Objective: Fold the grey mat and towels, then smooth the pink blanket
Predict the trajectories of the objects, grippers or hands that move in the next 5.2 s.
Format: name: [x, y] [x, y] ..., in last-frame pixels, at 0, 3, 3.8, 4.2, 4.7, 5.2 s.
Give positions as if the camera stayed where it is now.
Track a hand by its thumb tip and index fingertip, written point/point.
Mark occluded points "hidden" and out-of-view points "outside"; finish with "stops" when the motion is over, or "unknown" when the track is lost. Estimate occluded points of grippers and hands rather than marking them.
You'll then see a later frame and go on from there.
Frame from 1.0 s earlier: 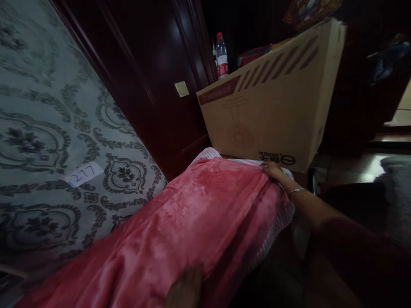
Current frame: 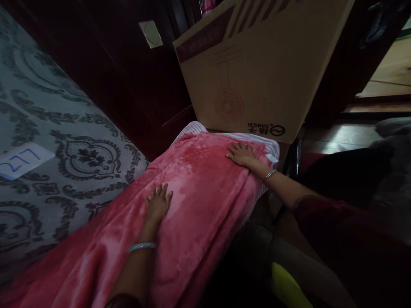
pink fleece blanket: [151, 240] outside outside outside outside outside
left hand: [169, 192]/[166, 185] outside outside outside outside unknown
right hand: [227, 155]/[228, 148] [206, 215]/[201, 201] [212, 223]/[203, 205] [209, 222]/[206, 205] [180, 296]/[157, 284] [182, 289]/[164, 282]

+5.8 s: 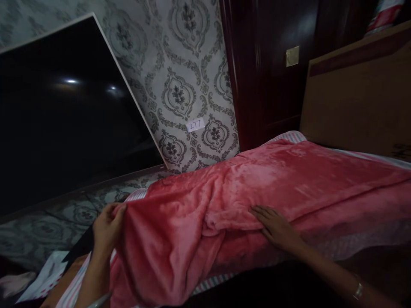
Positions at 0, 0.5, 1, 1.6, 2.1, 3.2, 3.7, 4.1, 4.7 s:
pink fleece blanket: [238, 205] [245, 210] [239, 213] [235, 209] [247, 204] [250, 206] [249, 206] [241, 209] [243, 212]
left hand: [126, 208]/[124, 209] [121, 196]/[120, 194] [157, 203]/[153, 192] [172, 259]/[175, 252] [229, 289]/[237, 279] [233, 290]/[243, 280] [230, 285]/[240, 274] [219, 271]/[224, 265] [193, 269]/[196, 264]
right hand: [265, 227]/[248, 212] [223, 194]/[214, 182] unknown

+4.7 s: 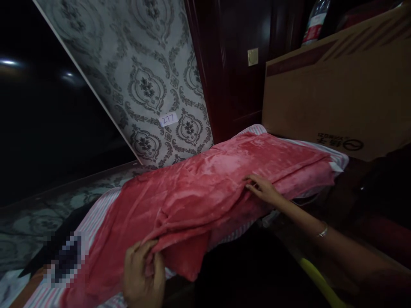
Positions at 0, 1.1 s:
left hand: [156, 249]/[158, 244] [161, 257]/[148, 237]
right hand: [247, 186]/[242, 182] [191, 188]/[192, 182]

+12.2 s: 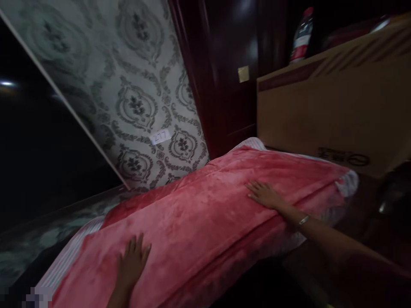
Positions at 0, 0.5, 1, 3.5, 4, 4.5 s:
pink fleece blanket: [202, 218] [202, 218] [202, 218] hidden [229, 192] [237, 193]

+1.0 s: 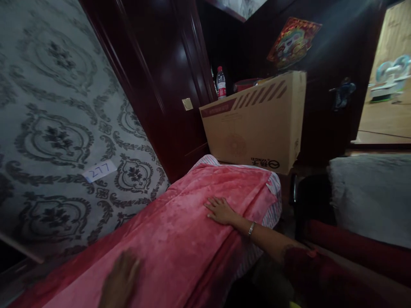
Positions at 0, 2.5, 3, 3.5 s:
pink fleece blanket: [177, 240] hidden [194, 220] [200, 219]

